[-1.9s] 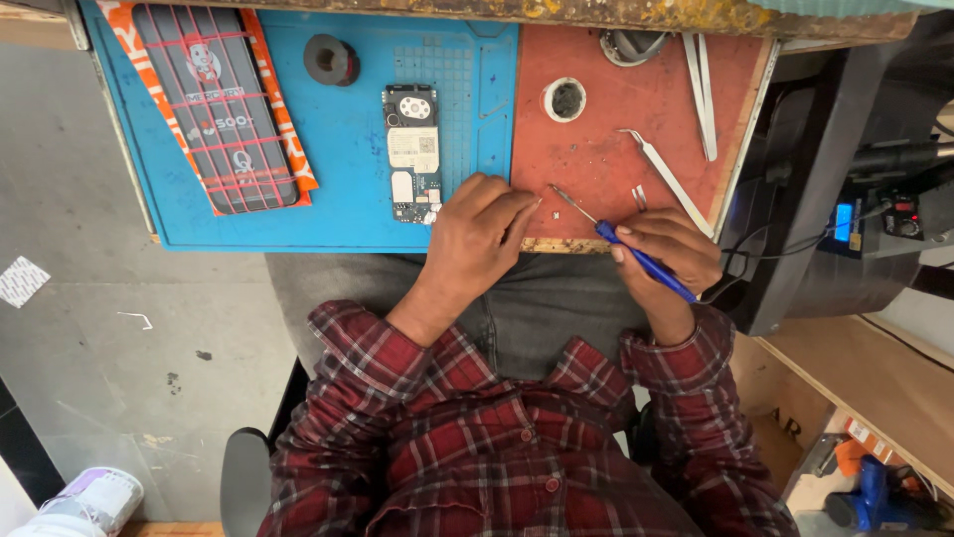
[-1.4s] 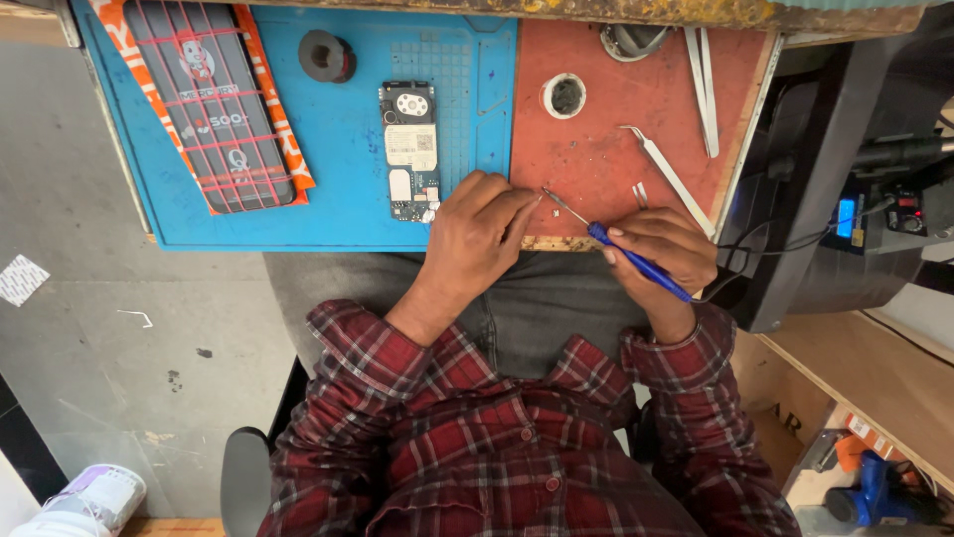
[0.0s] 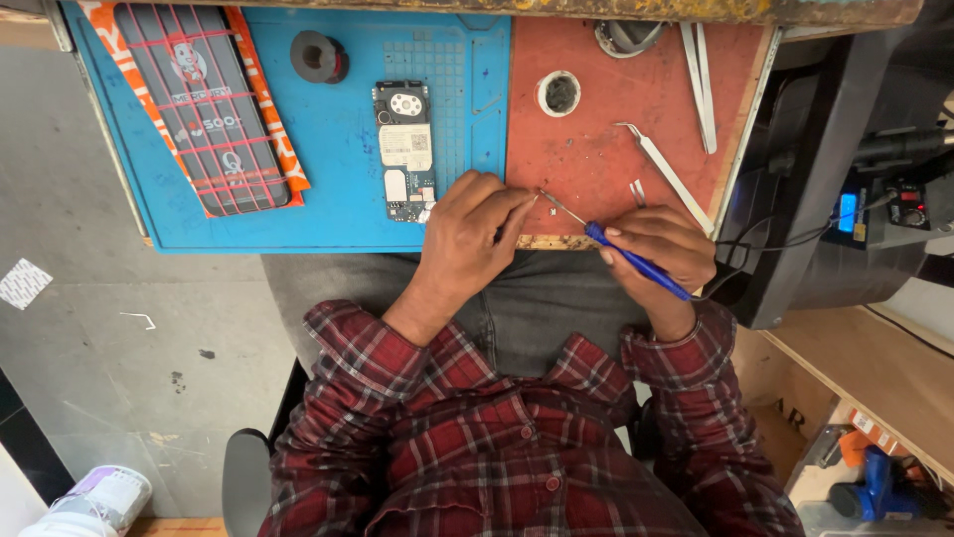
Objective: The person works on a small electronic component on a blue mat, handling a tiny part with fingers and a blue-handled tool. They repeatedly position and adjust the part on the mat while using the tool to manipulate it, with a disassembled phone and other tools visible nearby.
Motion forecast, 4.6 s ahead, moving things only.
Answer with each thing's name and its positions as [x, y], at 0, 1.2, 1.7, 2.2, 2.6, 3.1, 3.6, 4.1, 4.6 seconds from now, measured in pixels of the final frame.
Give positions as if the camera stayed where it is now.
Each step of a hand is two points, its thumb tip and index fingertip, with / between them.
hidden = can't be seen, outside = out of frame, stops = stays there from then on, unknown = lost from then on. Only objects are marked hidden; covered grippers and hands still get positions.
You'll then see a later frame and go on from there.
blue-handled soldering iron: [616, 246] [627, 242] [694, 191] [674, 129] [685, 194] [697, 274] [695, 260] [663, 256] [659, 249]
tiny thin wire piece: [535, 195] [534, 198] [535, 198] hidden hidden hidden [543, 219] [545, 214] [545, 207]
left hand: [530, 202]/[525, 198] [530, 203]/[524, 199] [529, 205]/[525, 200] [532, 218]/[530, 213] [523, 235]/[518, 230] [527, 235]/[522, 229] [537, 224]/[531, 216] [540, 217]/[535, 210] [539, 205]/[537, 198]
right hand: [598, 243]/[613, 232] [611, 236]/[624, 225] [686, 228]/[688, 181] [660, 168]/[682, 105] [652, 206]/[682, 181] [681, 274]/[691, 260] [676, 252]/[695, 246] [641, 247]/[658, 241] [646, 243]/[658, 238]

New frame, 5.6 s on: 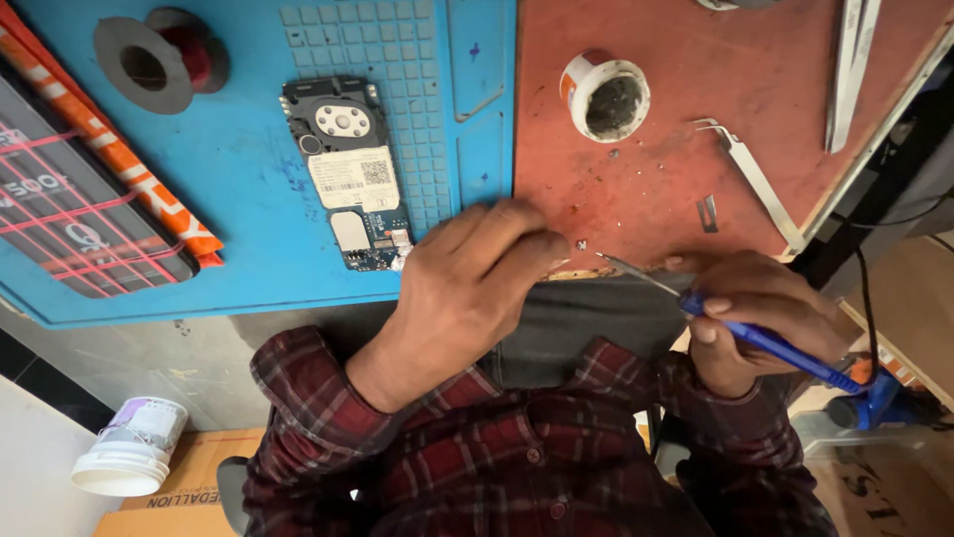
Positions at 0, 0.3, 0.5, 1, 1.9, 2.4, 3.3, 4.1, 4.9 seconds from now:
blue-handled soldering iron: [720, 319] [710, 315] [707, 312] [707, 310] [703, 311] [701, 312] [704, 311] stops
left hand: [542, 253]/[554, 246] [544, 256]/[557, 246] [546, 256]/[557, 244] [542, 257]/[557, 245] [542, 263]/[548, 258] [544, 260]/[547, 256] [544, 260]/[548, 255] [544, 260]/[550, 253] [548, 265]/[546, 263]
right hand: [695, 316]/[718, 296] [680, 306]/[707, 294] [680, 301]/[706, 287] [679, 302]/[710, 289] [671, 303]/[704, 288] [671, 302]/[701, 287] [676, 303]/[707, 287] [683, 305]/[707, 288] [696, 307]/[716, 290]

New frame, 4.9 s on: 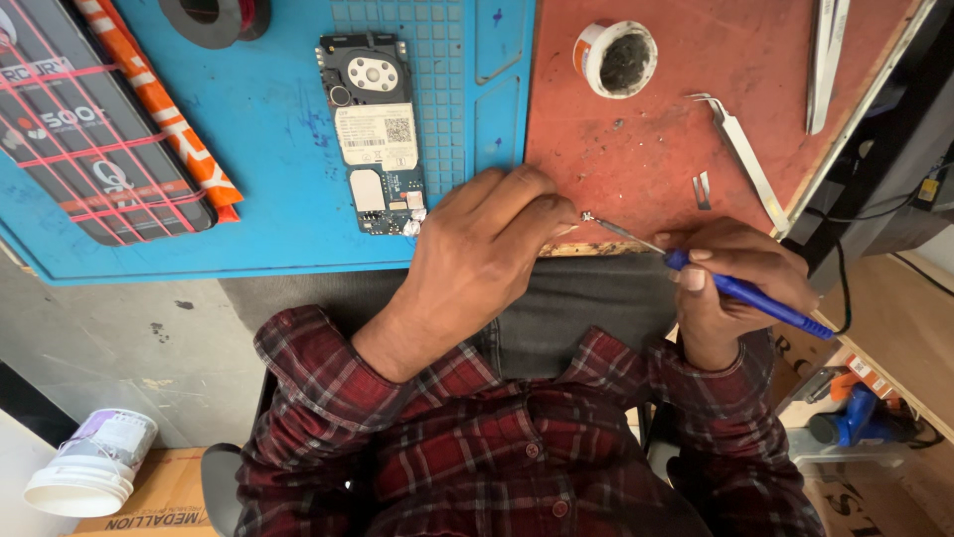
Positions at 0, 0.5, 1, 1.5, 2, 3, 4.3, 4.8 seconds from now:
blue-handled soldering iron: [707, 276] [729, 253] [673, 272] [659, 298] [661, 287] [715, 261] [690, 263] [694, 262]
tiny thin wire piece: [572, 227] [585, 256] [597, 284] [580, 308] [586, 293] hidden [553, 204] [553, 207]
left hand: [562, 222]/[562, 217] [546, 274]/[563, 264] [572, 298]/[575, 289] [581, 336]/[590, 297] [565, 304]/[573, 295] [547, 273]/[560, 266] [544, 212]/[549, 199] [545, 211]/[546, 205]
right hand: [694, 270]/[711, 258] [649, 274]/[700, 250] [606, 260]/[634, 281] [593, 284]/[624, 305] [593, 279]/[628, 300] [636, 249]/[680, 265] [666, 250]/[697, 244] [670, 253]/[698, 242]

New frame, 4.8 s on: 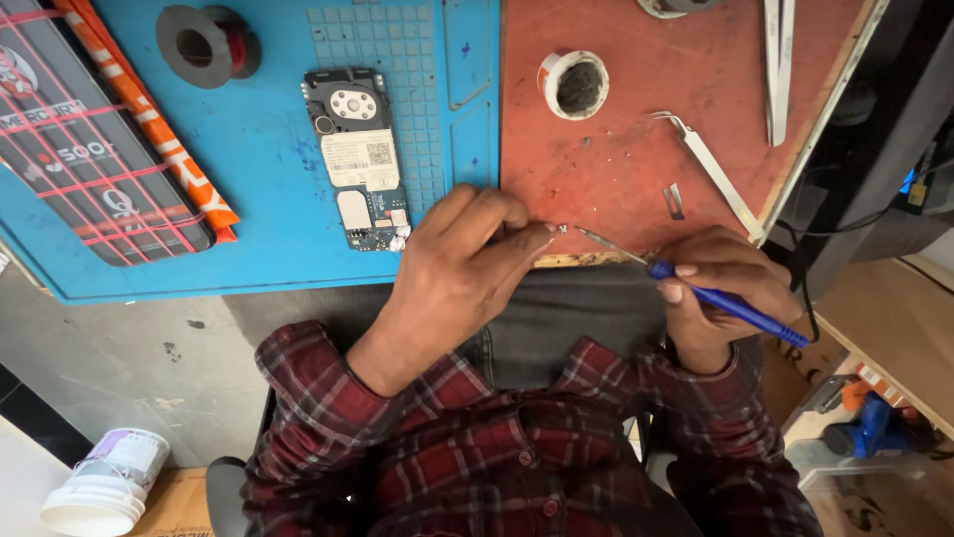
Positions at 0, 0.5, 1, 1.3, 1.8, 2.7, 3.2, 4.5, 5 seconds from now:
blue-handled soldering iron: [687, 285] [702, 255] [705, 233] [704, 233] [713, 267] [697, 282] [691, 287] [658, 265] [649, 268]
tiny thin wire piece: [550, 239] [545, 238] [542, 239] [542, 240] [549, 238] [549, 243] [550, 243] [574, 281] [568, 306]
left hand: [543, 243]/[543, 238] [541, 240]/[535, 228] [539, 241]/[534, 230] [540, 243]/[535, 231] [540, 246]/[543, 230] [542, 248]/[542, 237] [544, 248]/[544, 238] [552, 295]/[562, 284] [560, 341]/[570, 327]
right hand: [664, 277]/[691, 265] [682, 234]/[714, 231] [686, 210]/[717, 212] [686, 211]/[714, 214] [706, 250]/[726, 242] [674, 263]/[705, 262] [672, 273]/[702, 267] [589, 292]/[629, 298] [602, 268]/[622, 283]

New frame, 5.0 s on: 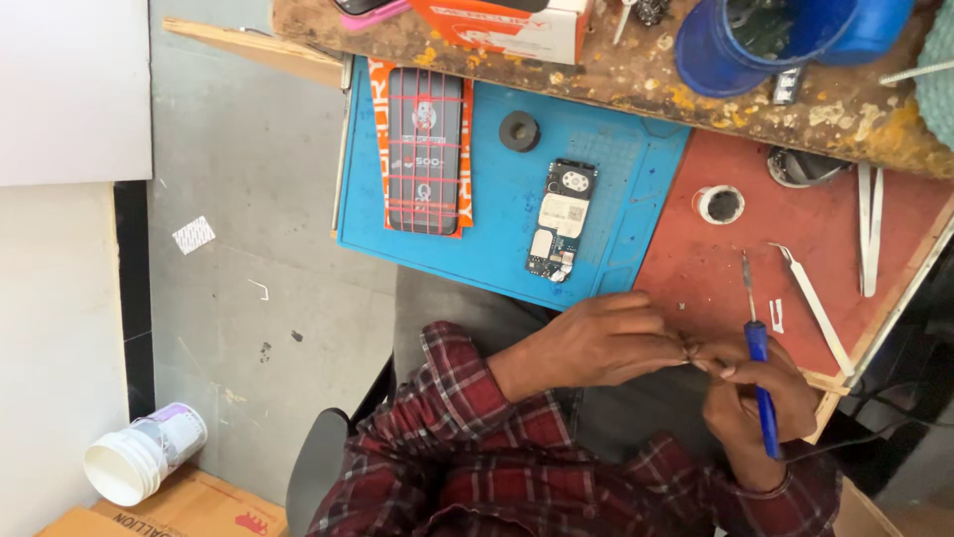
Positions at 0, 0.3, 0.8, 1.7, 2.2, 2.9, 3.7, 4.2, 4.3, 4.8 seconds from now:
blue-handled soldering iron: [759, 355] [775, 352] [798, 383] [836, 389] hidden hidden [794, 391] [788, 391] stops
tiny thin wire piece: [690, 355] [683, 343] [673, 323] hidden hidden hidden [675, 314] stops
left hand: [684, 366]/[699, 350] [672, 351]/[678, 336] [663, 324]/[666, 314] [642, 329]/[644, 317] [648, 332]/[642, 323] [653, 332]/[652, 322] [668, 317]/[672, 305] stops
right hand: [717, 349]/[734, 357] [722, 348]/[747, 355] [783, 368]/[809, 365] [817, 371]/[828, 371] [883, 437]/[894, 431] [879, 439]/[894, 424] [782, 375]/[794, 377] [772, 376]/[791, 376] stops

